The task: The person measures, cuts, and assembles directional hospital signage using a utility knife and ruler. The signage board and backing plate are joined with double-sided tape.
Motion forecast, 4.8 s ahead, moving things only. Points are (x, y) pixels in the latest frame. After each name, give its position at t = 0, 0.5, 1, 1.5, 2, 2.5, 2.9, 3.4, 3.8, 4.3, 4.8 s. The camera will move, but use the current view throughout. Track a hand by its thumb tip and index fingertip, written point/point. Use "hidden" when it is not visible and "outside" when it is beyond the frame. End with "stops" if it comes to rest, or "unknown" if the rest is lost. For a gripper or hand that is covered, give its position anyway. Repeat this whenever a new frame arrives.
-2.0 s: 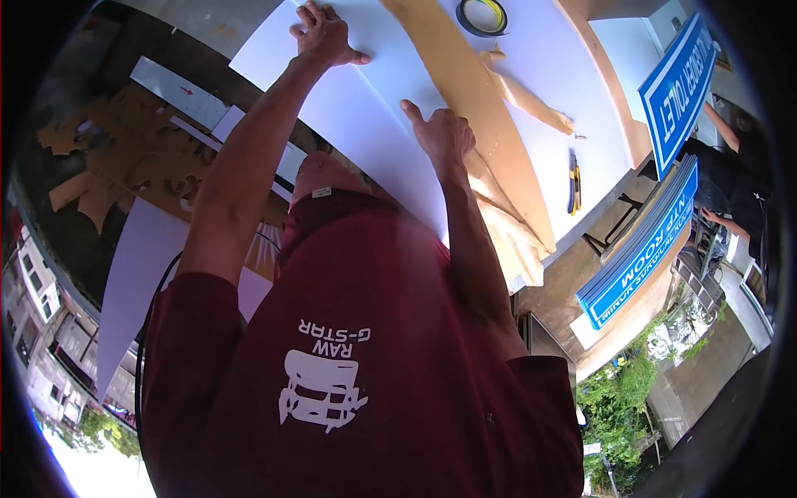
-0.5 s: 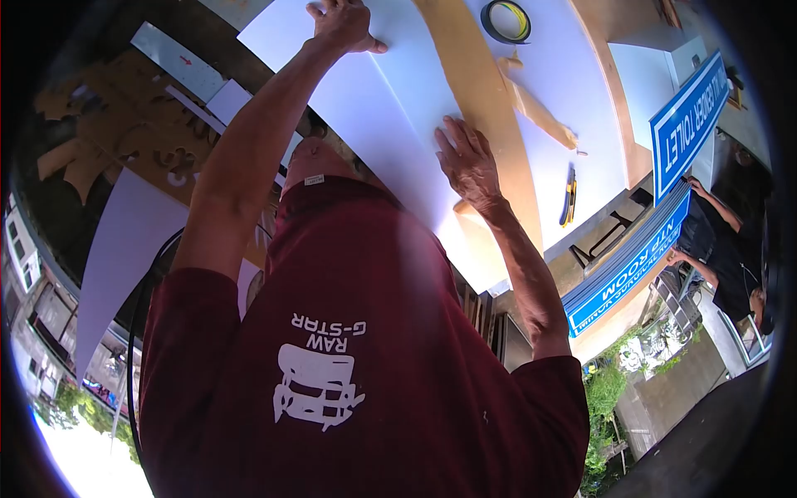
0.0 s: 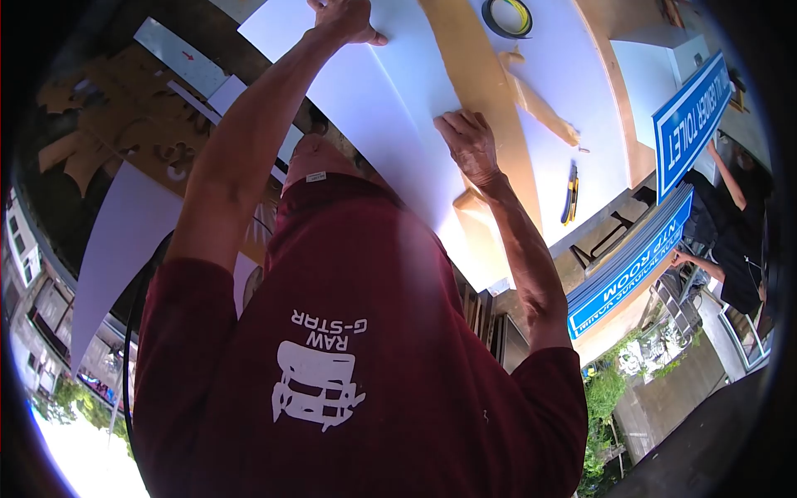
brown protective backing paper: (492, 112) (493, 142) (482, 137) (484, 164) (471, 178) (472, 121) (472, 121) (482, 121) (483, 121) (483, 112) (481, 101)
right hand: (447, 131)/(441, 123) (491, 196)/(491, 196) (482, 175)/(488, 162) (494, 232)/(489, 221) (495, 281)/(494, 268) (533, 205)/(540, 205) outside outside outside outside outside

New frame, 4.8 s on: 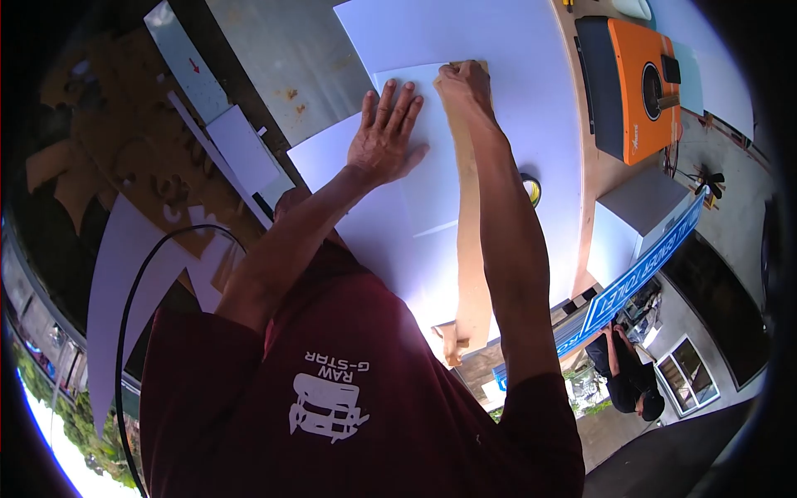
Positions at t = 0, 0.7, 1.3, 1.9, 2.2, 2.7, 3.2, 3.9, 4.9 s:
brown protective backing paper: (470, 224) (467, 216) (468, 215) (448, 283) (441, 292) (464, 309) (483, 256) (483, 220) (484, 218)
left hand: (425, 145)/(419, 99) (427, 148)/(423, 99) (435, 163)/(432, 102) (424, 146)/(428, 90) (421, 142)/(422, 83) (423, 147)/(425, 88) (438, 169)/(435, 109) unknown
right hand: (441, 69)/(450, 80) (459, 70)/(459, 91) (485, 259)/(481, 273) (462, 382)/(460, 385) (475, 422)/(472, 426) (458, 349)/(462, 345) (472, 317)/(484, 323) (448, 65)/(491, 55) (466, 60)/(489, 60)

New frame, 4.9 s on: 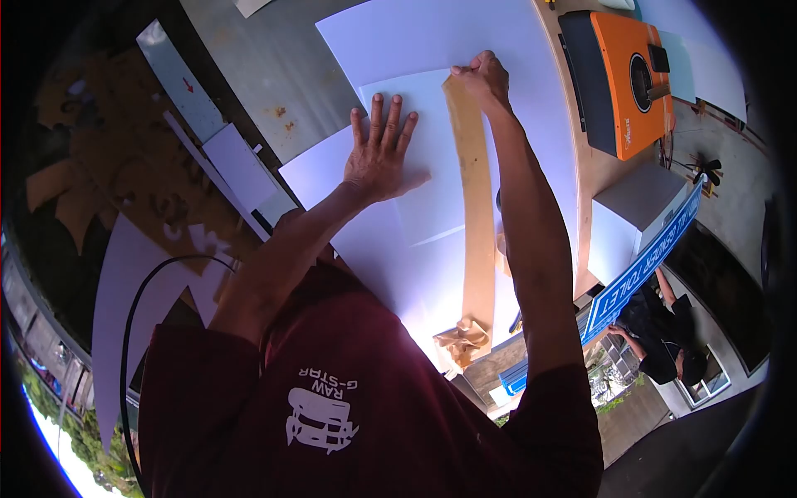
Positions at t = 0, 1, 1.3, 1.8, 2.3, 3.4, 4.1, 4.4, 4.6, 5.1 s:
brown protective backing paper: (479, 224) (469, 299) (472, 267) (472, 267) (474, 232) (477, 222) (466, 220) (472, 234) (478, 264) (468, 312)
right hand: (450, 66)/(474, 65) (450, 73)/(457, 78) (451, 70)/(457, 82) (447, 67)/(456, 80) (456, 69)/(462, 77) (463, 76)/(470, 94) (481, 138)/(480, 149) (495, 221)/(492, 233) (499, 274)/(495, 284) (478, 362)/(475, 368)

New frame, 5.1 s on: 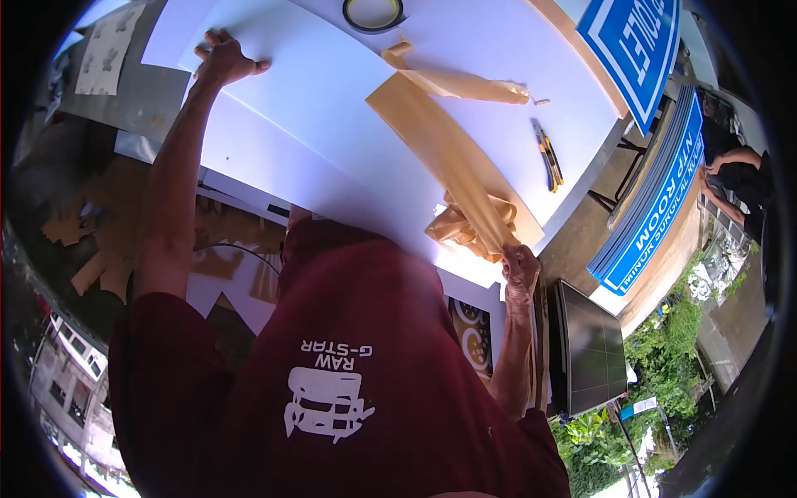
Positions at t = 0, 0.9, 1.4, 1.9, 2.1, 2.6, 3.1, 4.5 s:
brown protective backing paper: (461, 181) (464, 214) stops
torn brown paper strip: hidden (563, 333) (541, 129) (516, 51) (515, 44) stops
left hand: (262, 62)/(219, 32) (249, 52)/(241, 32) (261, 63)/(219, 25) (260, 63)/(217, 30) (262, 63)/(217, 34) (252, 62)/(216, 37) unknown
right hand: (507, 245)/(508, 256) (590, 358)/(586, 360) (577, 155)/(583, 157) (504, 52)/(506, 43) outside outside outside (492, 78)/(492, 81)

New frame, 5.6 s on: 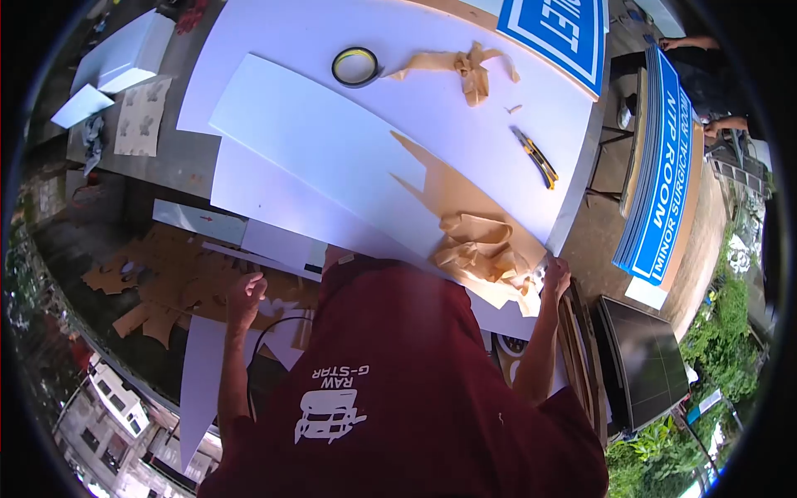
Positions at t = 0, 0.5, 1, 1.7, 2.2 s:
long white sign panel: (367, 168) (366, 171) (375, 150) (359, 162) (359, 162)
brown protective backing paper: (473, 237) (473, 237) (473, 237) (465, 189) (462, 207)
left hand: (263, 281)/(260, 275) (306, 249)/(299, 239) (330, 213)/(310, 189) (333, 158)/(305, 140) (333, 157)/(305, 140)
right hand: (550, 258)/(552, 259) (546, 256)/(546, 256) (553, 220)/(552, 225) (376, 147)/(358, 134) (397, 152)/(374, 143)

